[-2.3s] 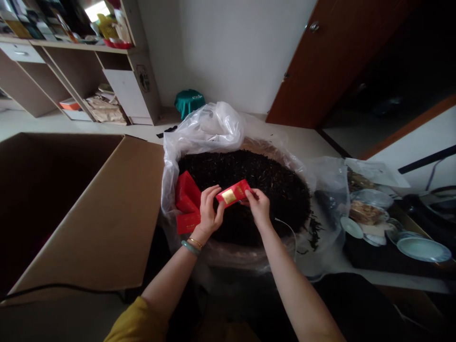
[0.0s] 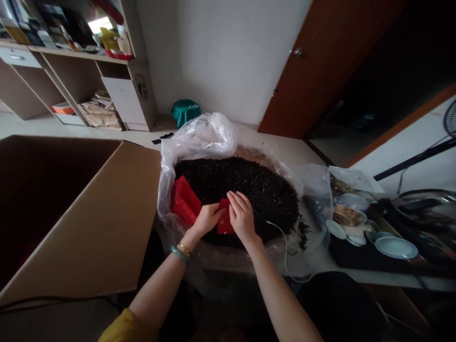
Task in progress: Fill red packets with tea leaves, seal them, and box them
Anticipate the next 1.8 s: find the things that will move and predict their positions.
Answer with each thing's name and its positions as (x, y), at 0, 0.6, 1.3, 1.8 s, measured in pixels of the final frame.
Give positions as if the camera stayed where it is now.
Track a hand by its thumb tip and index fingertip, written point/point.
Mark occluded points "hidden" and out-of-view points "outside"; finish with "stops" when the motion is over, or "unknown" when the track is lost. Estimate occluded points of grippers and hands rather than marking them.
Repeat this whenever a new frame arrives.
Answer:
red tea packet: (224, 218) (225, 220) (232, 209) (235, 216)
left hand: (224, 209)/(222, 217) (225, 212)/(223, 219) (226, 211)/(227, 213) (231, 220)/(233, 206)
right hand: (232, 206)/(226, 192) (233, 209)/(229, 196) (239, 209)/(238, 211) (237, 213)/(232, 213)

